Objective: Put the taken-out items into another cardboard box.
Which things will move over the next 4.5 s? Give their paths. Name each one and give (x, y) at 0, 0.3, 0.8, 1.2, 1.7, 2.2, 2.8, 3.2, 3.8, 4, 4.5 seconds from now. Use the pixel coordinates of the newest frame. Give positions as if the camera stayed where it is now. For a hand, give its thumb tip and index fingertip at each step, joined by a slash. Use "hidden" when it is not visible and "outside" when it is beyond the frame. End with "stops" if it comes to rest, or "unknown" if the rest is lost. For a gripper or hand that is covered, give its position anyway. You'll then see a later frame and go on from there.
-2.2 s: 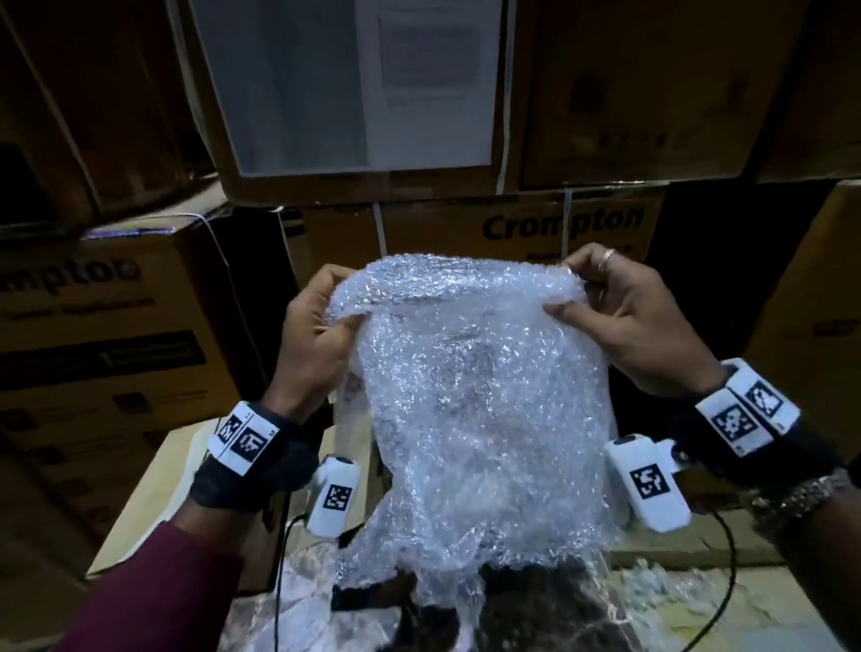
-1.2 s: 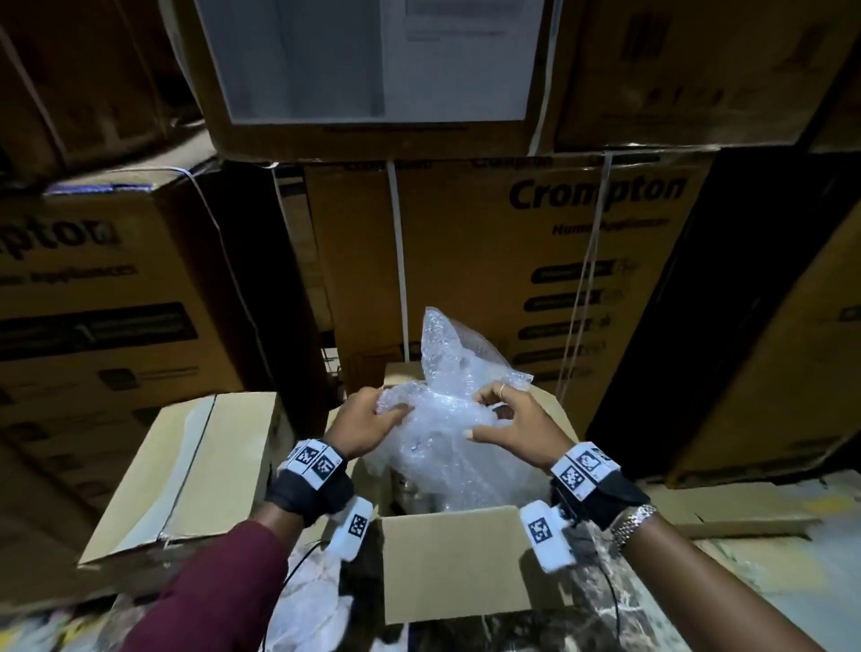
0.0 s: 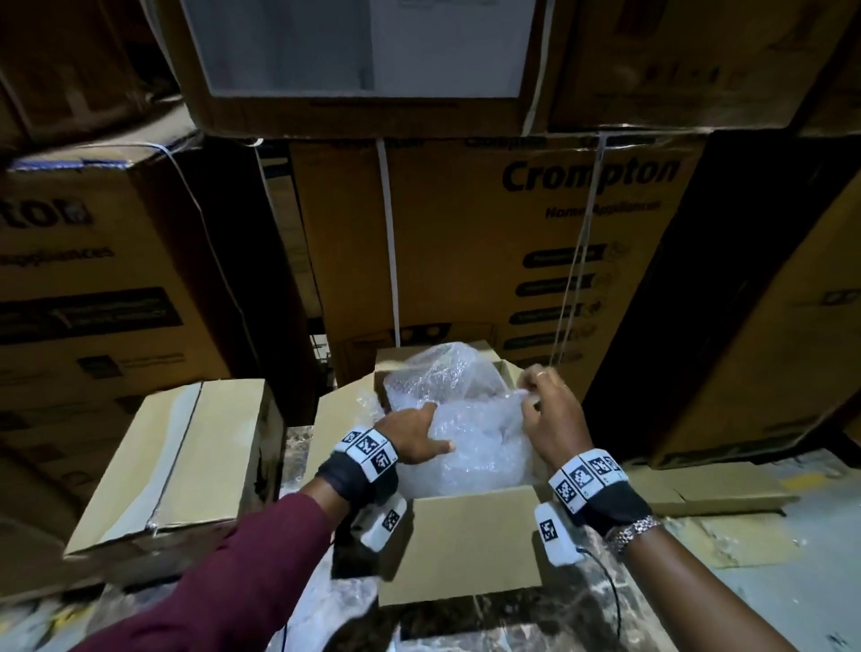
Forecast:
clear bubble wrap: (464, 423) (460, 424) (452, 426) (461, 422) (445, 429) (453, 430) (457, 439) (448, 441) (444, 431) (452, 436) (439, 435)
left hand: (453, 440)/(432, 401) (442, 423)/(426, 394) (407, 415)/(406, 392) (434, 421)/(393, 385) (396, 439)/(397, 437) (406, 417)/(421, 395) (428, 468)/(421, 465) (390, 446)/(415, 386) (412, 370)/(420, 334) (419, 410)/(432, 382) (424, 409)/(428, 363)
right hand: (524, 403)/(518, 389) (506, 376)/(494, 366) (484, 472)/(468, 420) (496, 450)/(488, 408) (484, 467)/(471, 412) (483, 430)/(485, 392) (484, 403)/(480, 371) (470, 429)/(487, 409) (483, 430)/(501, 429) (477, 413)/(483, 388) (457, 449)/(458, 410)

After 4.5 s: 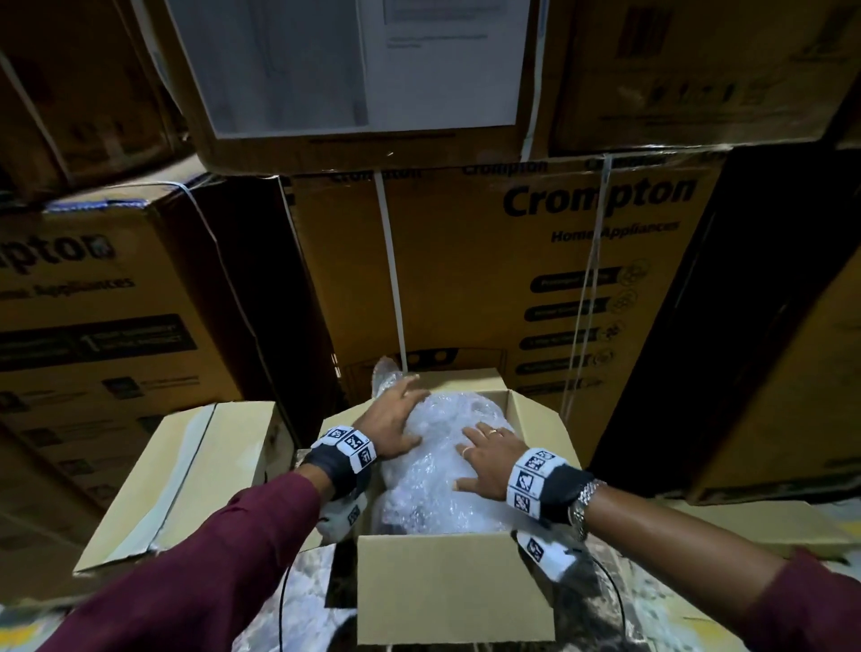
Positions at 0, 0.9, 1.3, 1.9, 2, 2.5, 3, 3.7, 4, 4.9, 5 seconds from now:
left hand: (422, 438)/(428, 390) (416, 523)/(427, 422) (430, 501)/(425, 405) (410, 416)/(390, 369) (428, 439)/(412, 392) (430, 463)/(411, 393) (405, 508)/(400, 401) (378, 524)/(384, 464) (364, 555)/(386, 507) (391, 547)/(361, 472) (392, 541)/(367, 464)
right hand: (454, 482)/(458, 440) (483, 508)/(471, 476) (486, 476)/(471, 425) (494, 492)/(489, 445) (492, 492)/(489, 447) (483, 508)/(473, 449) (487, 495)/(476, 437) (558, 517)/(533, 465) (554, 568)/(527, 510) (535, 535)/(543, 494) (532, 530)/(538, 492)

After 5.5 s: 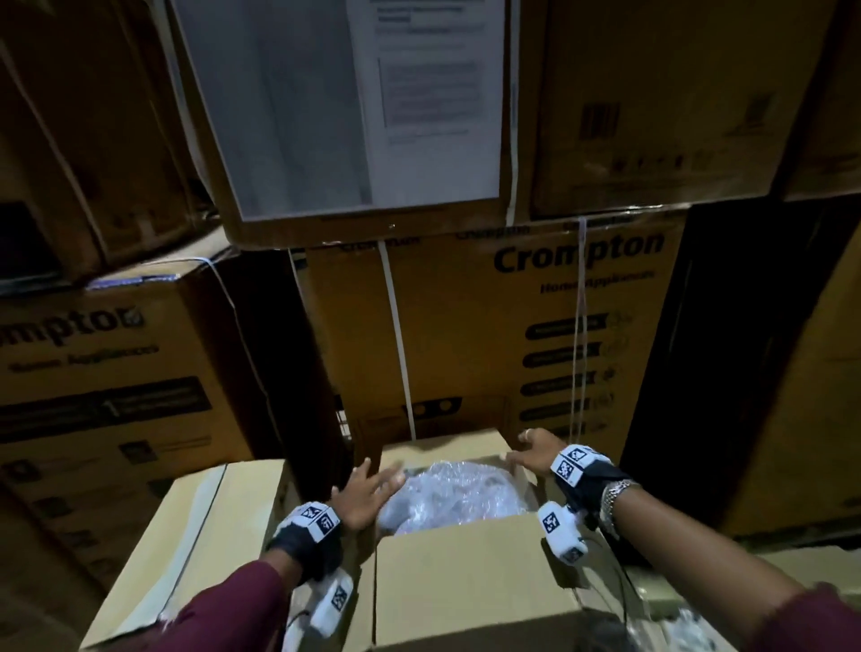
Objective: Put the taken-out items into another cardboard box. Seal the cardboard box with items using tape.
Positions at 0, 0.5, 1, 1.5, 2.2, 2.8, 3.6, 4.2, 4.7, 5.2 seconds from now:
plain brown cardboard box: (464, 551) (467, 565) (467, 577) (471, 579) (448, 582) (441, 576) (463, 565) stops
left hand: (409, 477)/(398, 458) (399, 508)/(347, 439) (417, 559)/(422, 506) (420, 559)/(425, 510) (416, 561)/(416, 508) (287, 550)/(287, 534) (462, 639)/(459, 554) (469, 618)/(460, 542) (474, 621)/(464, 543) (468, 621)/(462, 554)
right hand: (500, 456)/(520, 436) (526, 421)/(511, 455) (528, 513)/(515, 493) (619, 579)/(627, 603) (484, 603)/(487, 539) (480, 603)/(489, 546) (480, 592)/(529, 509) (482, 554)/(505, 501) (484, 554)/(510, 504) (490, 583)/(508, 529)

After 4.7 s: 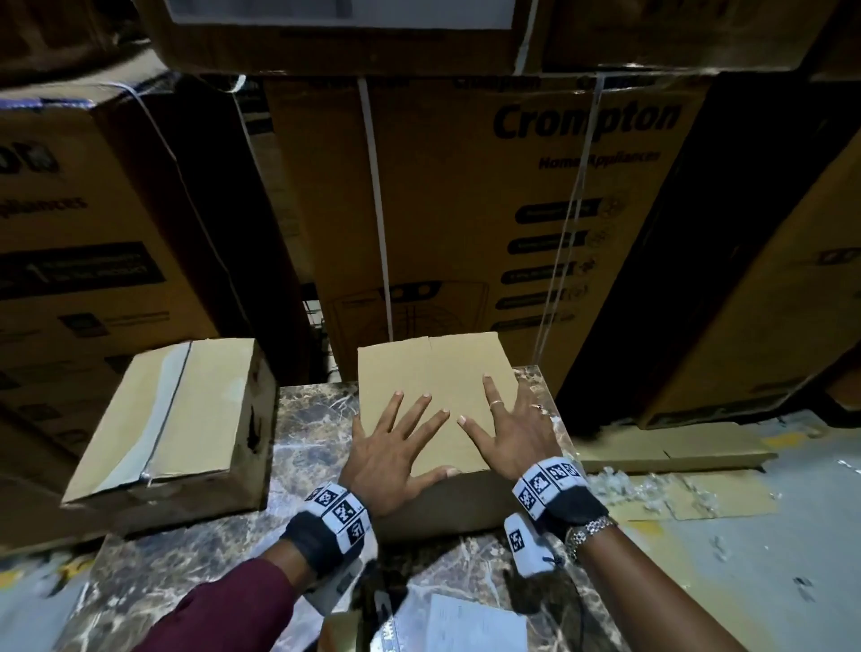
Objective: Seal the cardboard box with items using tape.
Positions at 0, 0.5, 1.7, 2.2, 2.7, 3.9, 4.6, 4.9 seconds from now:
roll of clear tape: (342, 633) (342, 633) (342, 633) (344, 648) outside (335, 605) (408, 347) (424, 356)
left hand: (454, 469)/(446, 408) (449, 470)/(443, 416) (313, 614)/(306, 648) (329, 598)/outside (339, 629)/outside (322, 554)/(332, 547) (391, 300)/(394, 297) (413, 318)/(416, 320)
right hand: (464, 416)/(490, 375) (469, 440)/(487, 396) outside/(361, 594) outside/(333, 647) outside (314, 650)/(331, 639) (388, 386)/(401, 343) (401, 394)/(426, 350)

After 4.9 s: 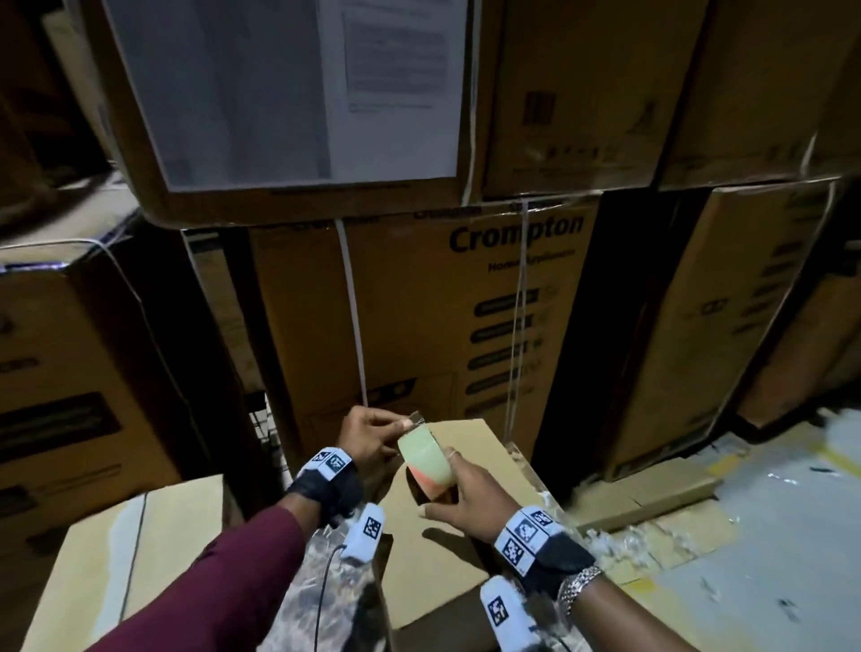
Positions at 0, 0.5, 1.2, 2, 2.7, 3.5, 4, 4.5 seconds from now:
roll of clear tape: (426, 461) (443, 439) (434, 431) (440, 440) (443, 450) (459, 475) (461, 473) (461, 481)
left hand: (409, 424)/(412, 426) (426, 422)/(428, 427) (408, 439)/(406, 434) (413, 442)/(415, 441) (430, 444)/(411, 455) (436, 444)/(428, 462) (435, 454)/(445, 431) (442, 469)/(462, 453)
right hand: (419, 509)/(431, 456) (434, 463)/(463, 424) (423, 436)/(449, 409) (426, 473)/(444, 455) (432, 464)/(446, 457) (445, 501)/(478, 469) (444, 507)/(478, 472) (446, 516)/(480, 484)

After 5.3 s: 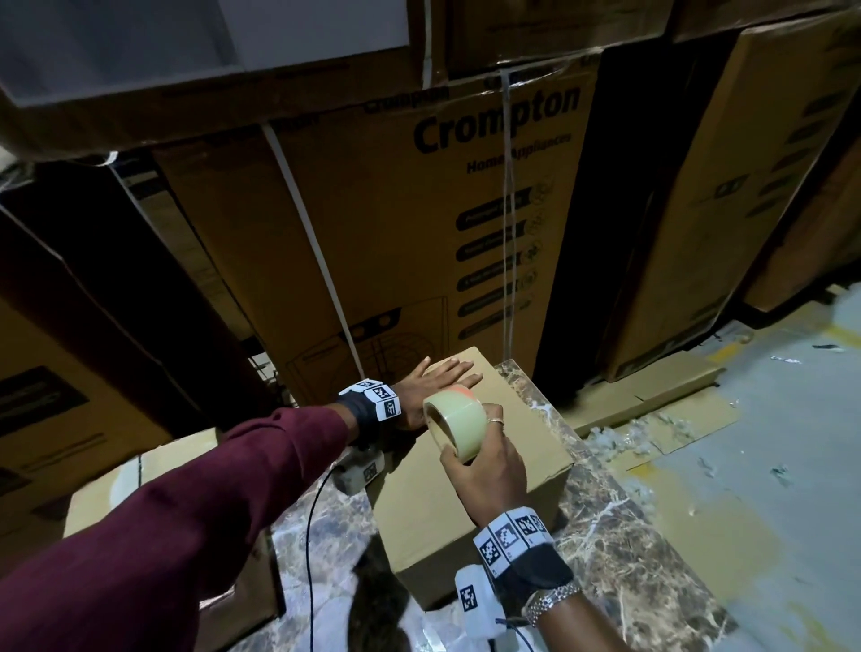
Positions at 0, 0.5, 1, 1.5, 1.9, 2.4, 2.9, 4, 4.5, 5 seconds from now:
roll of clear tape: (455, 423) (480, 462) (481, 467) (519, 537) (514, 548) (511, 550) (507, 545) (503, 553) (512, 571) (512, 571)
left hand: (451, 422)/(475, 374) (465, 408)/(478, 374) (472, 440)/(485, 408) (476, 446)/(487, 409) (486, 465)/(488, 418) (497, 506)/(494, 451) (499, 507)/(493, 453) (497, 519)/(494, 462) outside/(425, 637) outside
right hand: (444, 448)/(480, 409) (459, 484)/(490, 452) (468, 511)/(500, 477) (501, 563)/(529, 544) (495, 587)/(526, 544) (495, 589)/(527, 538) (492, 571)/(521, 539) (488, 586)/(518, 557) outside outside

